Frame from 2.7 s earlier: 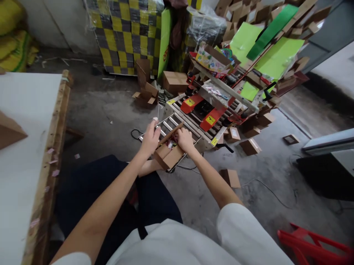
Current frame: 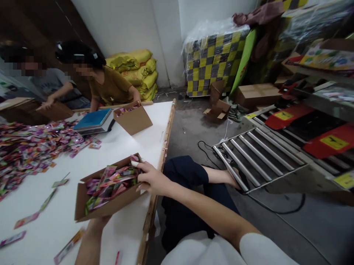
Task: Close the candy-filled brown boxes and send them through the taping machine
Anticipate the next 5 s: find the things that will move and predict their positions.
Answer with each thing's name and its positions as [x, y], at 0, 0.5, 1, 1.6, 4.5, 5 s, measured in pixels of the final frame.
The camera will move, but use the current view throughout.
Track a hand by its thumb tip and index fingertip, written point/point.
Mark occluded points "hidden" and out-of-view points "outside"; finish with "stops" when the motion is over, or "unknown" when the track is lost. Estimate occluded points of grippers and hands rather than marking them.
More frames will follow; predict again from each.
brown cardboard candy box: [110, 188] [174, 153] [255, 155] [261, 157] hidden hidden
right hand: [134, 190]/[138, 188] [202, 159]/[215, 134] [269, 144]/[277, 130] [262, 141]/[263, 145] unknown

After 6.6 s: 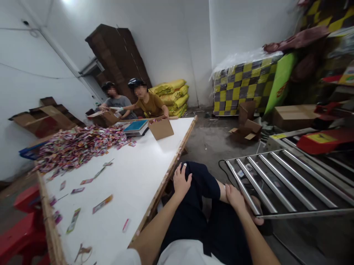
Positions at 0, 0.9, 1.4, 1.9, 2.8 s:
left hand: [189, 174]/[185, 165] [185, 157]/[181, 153] [159, 106]/[147, 97] [146, 103]/[150, 103] [183, 185]/[182, 192]

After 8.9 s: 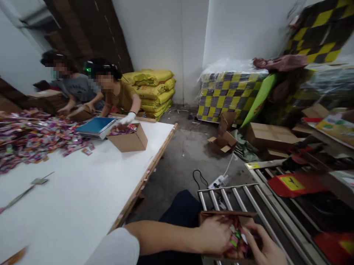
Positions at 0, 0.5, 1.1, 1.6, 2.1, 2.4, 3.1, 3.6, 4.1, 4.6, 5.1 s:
brown cardboard candy box: [230, 237] [223, 231] [228, 239] [243, 232] [247, 230] [247, 226] [308, 213] [337, 211] hidden hidden hidden
left hand: [235, 246]/[232, 227] [228, 230]/[233, 223] [226, 253]/[223, 223] [236, 220]/[237, 205] [238, 220]/[242, 205] [238, 218]/[243, 206] [195, 202]/[196, 199] [197, 209]/[194, 200] [195, 214]/[194, 212] [189, 203]/[188, 206] [191, 207]/[191, 203]
right hand: [244, 230]/[243, 228] [236, 219]/[234, 219] [244, 235]/[265, 232] [255, 224]/[261, 213] [257, 223]/[273, 215] [220, 229]/[243, 218] [276, 204]/[299, 200] [196, 201]/[203, 188] [192, 208]/[197, 192] [196, 204]/[196, 194] [194, 202]/[194, 194]

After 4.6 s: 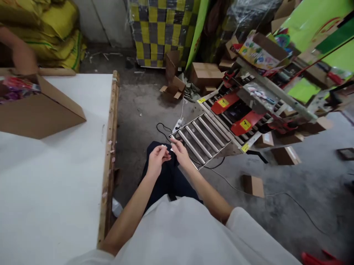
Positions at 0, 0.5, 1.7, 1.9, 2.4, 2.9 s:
brown cardboard candy box: [39, 107] [39, 107] [39, 107] [21, 107] [21, 165] [27, 186]
left hand: [168, 147]/[167, 150] [171, 149]/[168, 147] [117, 130]/[98, 123] [40, 103]/[10, 93] [19, 182]/[34, 175] outside
right hand: [172, 145]/[170, 139] [170, 146]/[168, 140] [172, 152]/[172, 147] [177, 155]/[177, 151] [131, 163]/[127, 157] [72, 167]/[71, 142]

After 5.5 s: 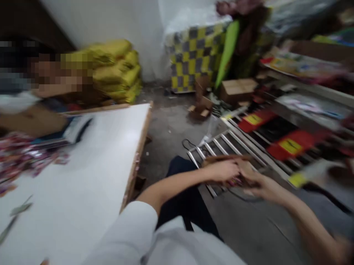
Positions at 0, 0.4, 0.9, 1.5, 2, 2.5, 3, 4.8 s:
brown cardboard candy box: [232, 174] [235, 172] [232, 173] [229, 174] [232, 174] [271, 131] hidden hidden
left hand: [238, 179]/[241, 181] [230, 179]/[230, 158] [220, 166]/[217, 156] [231, 171]/[232, 155] [226, 165]/[231, 157] [178, 157]/[172, 142] [127, 147]/[121, 144] unknown

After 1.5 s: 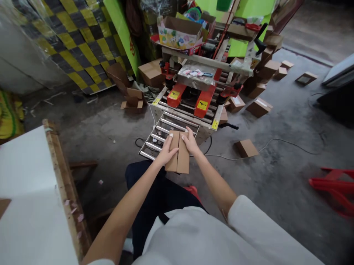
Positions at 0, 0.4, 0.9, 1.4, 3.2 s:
brown cardboard candy box: [178, 152] [179, 150] [186, 103] hidden hidden
left hand: [178, 148]/[174, 134] [174, 145]/[174, 135] [126, 170]/[109, 159] [31, 216]/[10, 222] unknown
right hand: [182, 134]/[187, 126] [169, 175]/[171, 151] [177, 109]/[180, 96] [151, 187]/[145, 182] unknown

